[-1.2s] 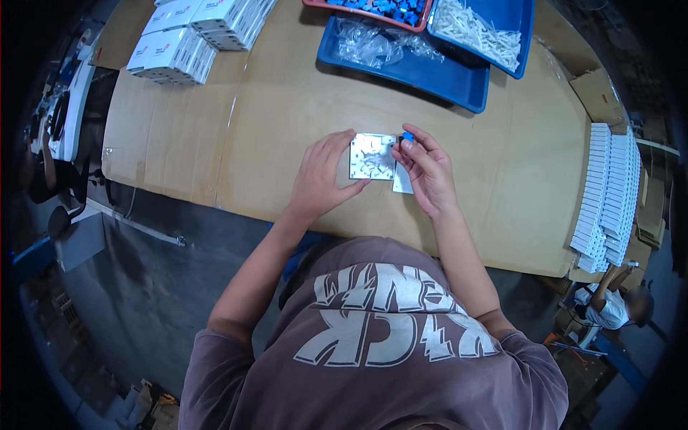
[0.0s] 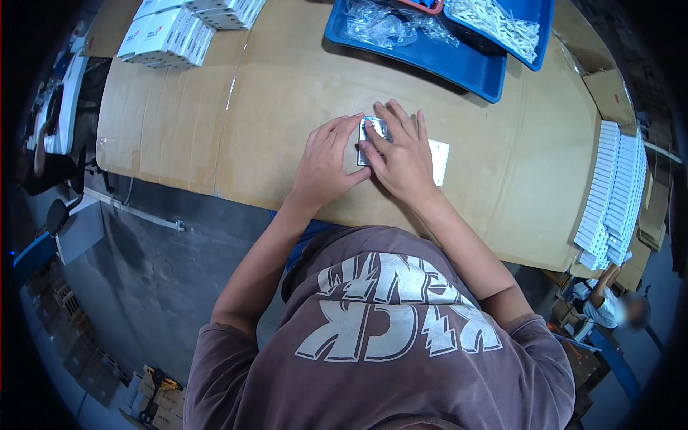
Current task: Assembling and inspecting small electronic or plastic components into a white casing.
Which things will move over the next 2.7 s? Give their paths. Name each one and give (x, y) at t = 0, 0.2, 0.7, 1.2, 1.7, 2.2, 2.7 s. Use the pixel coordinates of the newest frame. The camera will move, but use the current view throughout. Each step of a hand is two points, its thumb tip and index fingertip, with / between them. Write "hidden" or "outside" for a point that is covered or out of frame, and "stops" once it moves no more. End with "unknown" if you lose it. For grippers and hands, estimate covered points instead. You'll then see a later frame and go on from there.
white square casing base with components: (377, 142) (374, 134) (373, 134) (364, 147) (390, 163) (402, 166) (406, 170)
small blue connector: (368, 125) (367, 112) (376, 111) (384, 152) (408, 185) (420, 186) (423, 189)
white square casing lid: (430, 162) (430, 162) (435, 164) (446, 145) (495, 144) (480, 140) (445, 145)
left hand: (368, 168)/(363, 118) (362, 163)/(356, 116) (367, 161)/(357, 114) (354, 144)/(352, 111) (366, 133)/(413, 141) (373, 134)/(421, 147) (378, 137)/(421, 145)
right hand: (370, 143)/(374, 125) (394, 138)/(393, 111) (436, 190)/(438, 168) (438, 156)/(451, 129) (521, 136)/(475, 92) (498, 118)/(448, 98) (432, 152)/(415, 124)

